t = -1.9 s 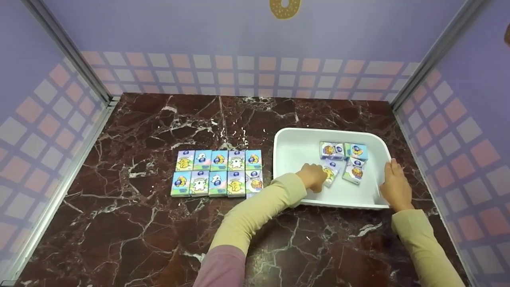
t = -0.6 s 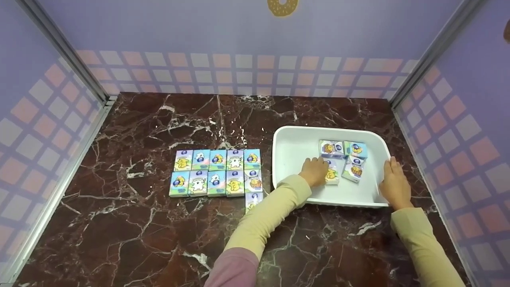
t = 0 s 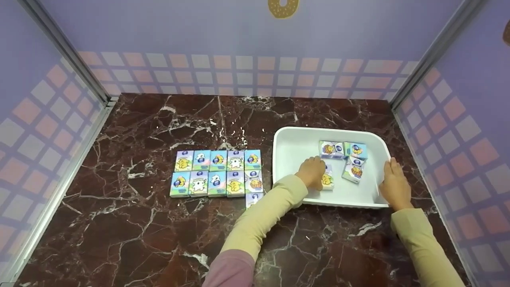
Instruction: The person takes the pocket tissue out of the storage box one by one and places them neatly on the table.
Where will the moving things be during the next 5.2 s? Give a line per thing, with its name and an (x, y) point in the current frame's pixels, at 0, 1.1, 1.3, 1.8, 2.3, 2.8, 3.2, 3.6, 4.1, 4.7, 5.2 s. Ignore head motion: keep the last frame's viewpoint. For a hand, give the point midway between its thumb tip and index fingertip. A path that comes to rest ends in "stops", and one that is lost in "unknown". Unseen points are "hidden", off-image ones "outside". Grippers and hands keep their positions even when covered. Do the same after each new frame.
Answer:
lilac tissue pack with yellow character: (327, 178) (303, 173) (293, 174) (263, 181) (246, 189) (237, 200) (233, 204) (236, 207) stops
left hand: (316, 173) (295, 169) (285, 170) (257, 177) (241, 186) (232, 195) (228, 199) (228, 204) (232, 203) (258, 189) (278, 177)

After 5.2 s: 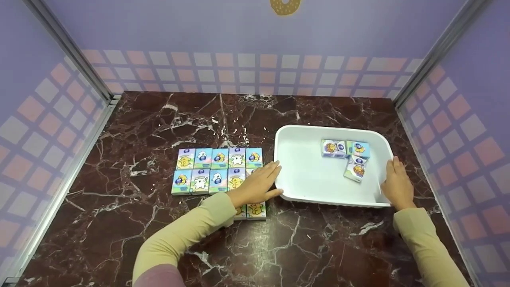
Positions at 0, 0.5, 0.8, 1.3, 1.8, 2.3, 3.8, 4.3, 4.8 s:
lilac tissue pack with basket cartoon: (356, 168) (356, 168) (356, 168) (356, 168) (356, 168) (356, 169) (316, 170) stops
lilac tissue pack with basket cartoon: (334, 148) (334, 148) (334, 148) (334, 148) (334, 148) (334, 148) (294, 148) stops
blue cartoon tissue pack: (358, 149) (358, 149) (358, 149) (358, 149) (358, 149) (358, 149) (316, 150) stops
right hand: (386, 167) (386, 167) (385, 167) (367, 148) (357, 144) (352, 147) (314, 151) (336, 153) (374, 158)

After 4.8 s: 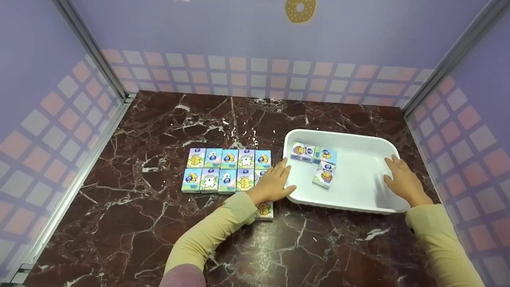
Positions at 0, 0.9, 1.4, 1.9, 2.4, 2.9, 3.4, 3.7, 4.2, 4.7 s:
lilac tissue pack with basket cartoon: (324, 175) (324, 175) (324, 175) (324, 175) (326, 175) (326, 175) (329, 177) (329, 178) (321, 175) (314, 168)
right hand: (382, 164) (395, 173) stops

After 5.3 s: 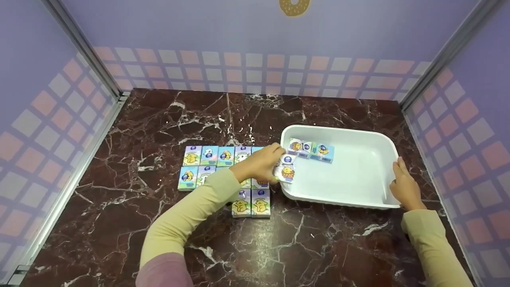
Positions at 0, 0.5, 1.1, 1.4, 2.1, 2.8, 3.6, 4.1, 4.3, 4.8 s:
lilac tissue pack with basket cartoon: (286, 169) (257, 177) (231, 194) (226, 200) (220, 204) stops
left hand: (278, 165) (251, 175) (226, 190) (222, 195) (215, 200) (223, 195) (259, 173) (282, 159) (289, 154) (292, 150)

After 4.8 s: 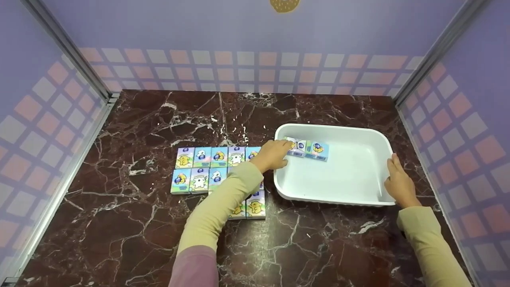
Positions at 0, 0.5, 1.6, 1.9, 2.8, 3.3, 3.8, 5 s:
lilac tissue pack with basket cartoon: (295, 147) (295, 147) (295, 147) (296, 149) (299, 156) (300, 157) (300, 161) (290, 164)
left hand: (286, 149) (289, 149) (287, 147) (286, 151) (288, 157) (297, 151) (291, 155) (283, 158)

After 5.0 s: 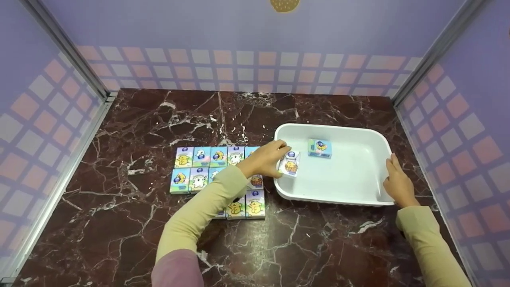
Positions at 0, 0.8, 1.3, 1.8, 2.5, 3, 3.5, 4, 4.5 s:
lilac tissue pack with basket cartoon: (289, 163) (254, 169) (226, 177) (203, 187) (196, 202) (196, 202) (197, 205) (197, 205) hidden
left hand: (283, 158) (250, 165) (222, 173) (199, 182) (192, 196) (191, 198) (199, 193) (233, 178) (267, 167)

